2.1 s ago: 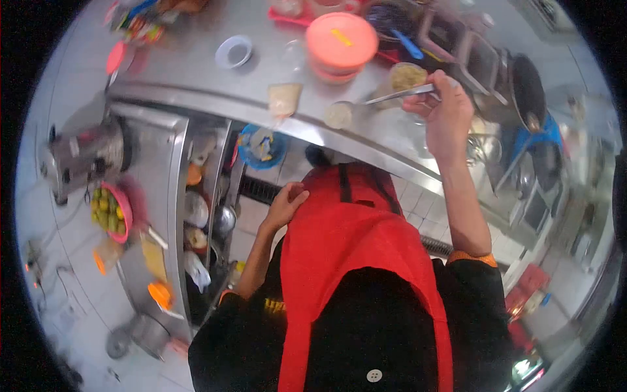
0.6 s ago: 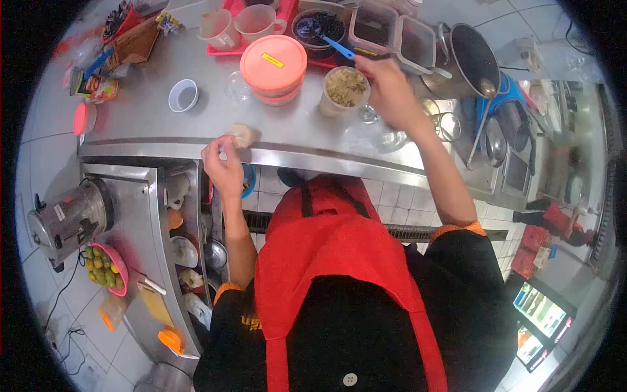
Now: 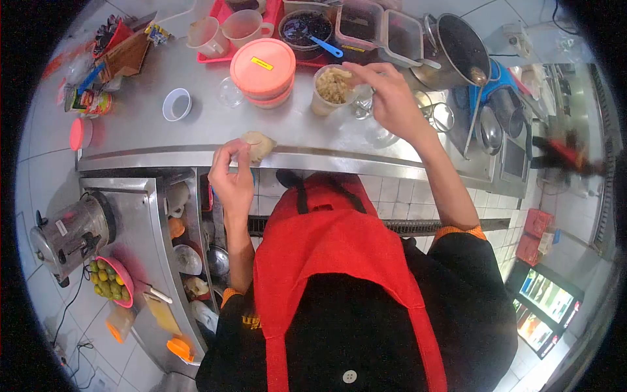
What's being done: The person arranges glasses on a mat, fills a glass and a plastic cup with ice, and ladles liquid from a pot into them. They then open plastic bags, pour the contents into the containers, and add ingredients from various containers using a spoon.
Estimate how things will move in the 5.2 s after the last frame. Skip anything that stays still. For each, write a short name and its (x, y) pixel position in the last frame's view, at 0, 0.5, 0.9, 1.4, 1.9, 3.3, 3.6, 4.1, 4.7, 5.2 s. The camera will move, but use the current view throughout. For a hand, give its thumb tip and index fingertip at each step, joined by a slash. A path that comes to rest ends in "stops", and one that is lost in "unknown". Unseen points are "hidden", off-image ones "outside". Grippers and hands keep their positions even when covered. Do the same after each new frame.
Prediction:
small clear plastic bag of beige filling: (256, 146) (294, 140) (339, 131) (322, 130) (270, 160) (180, 281) (205, 260) (218, 275) (279, 312) (314, 391)
left hand: (244, 144)/(243, 143) (264, 137)/(264, 134) (309, 130)/(307, 127) (297, 134)/(295, 131) (249, 162)/(249, 161) (189, 278)/(192, 278) (198, 274)/(199, 271) (192, 281)/(198, 270) (204, 288)/(216, 282) (237, 338)/(235, 333)
right hand: (380, 90)/(347, 64) (379, 75)/(361, 40) (360, 68)/(340, 44) (377, 35)/(356, 3) outside (168, 244)/(170, 243) (166, 194)/(170, 198) (201, 232)/(187, 222) (261, 261)/(255, 250) (261, 343)/(240, 330)

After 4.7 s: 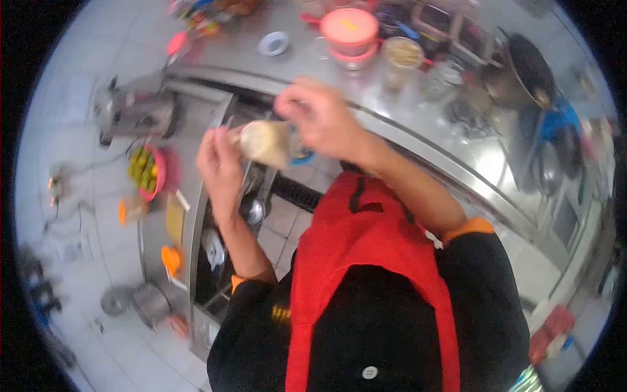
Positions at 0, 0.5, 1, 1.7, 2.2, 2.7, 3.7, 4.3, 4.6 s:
small clear plastic bag of beige filling: (265, 142) (242, 172) (226, 156) (204, 186) (184, 168) (171, 161) (459, 117) (461, 95) (459, 91)
rubber band: hidden hidden (229, 128) (260, 144) hidden hidden hidden hidden hidden
left hand: (223, 127)/(235, 137) (215, 159)/(217, 162) (182, 148)/(188, 153) (178, 151)/(176, 156) (145, 140)/(165, 150) (141, 133)/(145, 135) (462, 129)/(465, 74) (472, 110)/(477, 100) (473, 106)/(478, 99)
right hand: (281, 118)/(281, 108) (231, 183)/(223, 152) (236, 117)/(238, 115) (282, 133)/(283, 142) (301, 82)/(300, 92) (211, 152)/(190, 115) (478, 118)/(479, 113) (476, 84)/(477, 86) (473, 79)/(477, 82)

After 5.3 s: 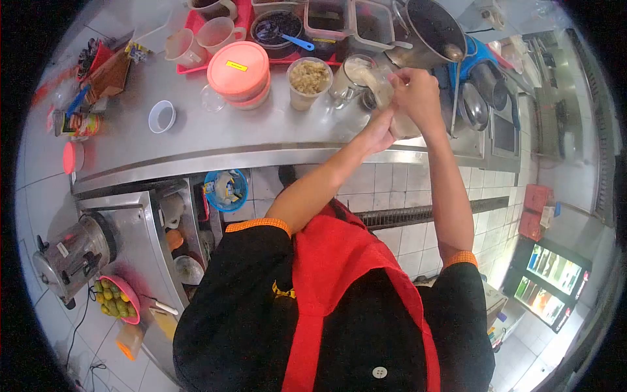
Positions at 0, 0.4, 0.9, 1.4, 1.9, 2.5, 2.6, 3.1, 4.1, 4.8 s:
small clear plastic bag of beige filling: (385, 90) (392, 90) (400, 80) (400, 64) (399, 59) (277, 183) (248, 194) (221, 199) hidden hidden
left hand: (397, 93)/(411, 93) (393, 79)/(421, 85) (375, 61)/(423, 59) (367, 50)/(424, 38) (395, 48)/(422, 48) (288, 184)/(277, 170) (260, 197)/(246, 188) (233, 201)/(218, 204) (269, 223)/(267, 220) (272, 228)/(270, 213)
right hand: (392, 74)/(396, 74) (388, 65)/(392, 64) (383, 50)/(386, 41) (374, 36)/(385, 29) (439, 31)/(439, 28) (373, 84)/(370, 62) (355, 84)/(350, 51) (371, 103)/(352, 82) (374, 66)/(373, 59) (385, 200)/(382, 191)

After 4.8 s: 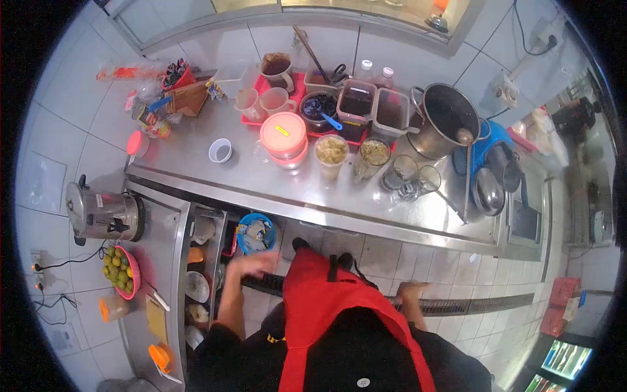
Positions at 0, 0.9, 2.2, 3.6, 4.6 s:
long thin metal spoon: hidden hidden (198, 53) (381, 140) hidden
left hand: (276, 265)/(280, 255) (177, 78)/(176, 75) (169, 57)/(170, 57) (362, 172)/(361, 175) (302, 221)/(304, 215)
right hand: (389, 274)/(389, 267) (330, 250)/(322, 246) (315, 213)/(317, 213) (389, 142)/(389, 137) (277, 71)/(283, 81)

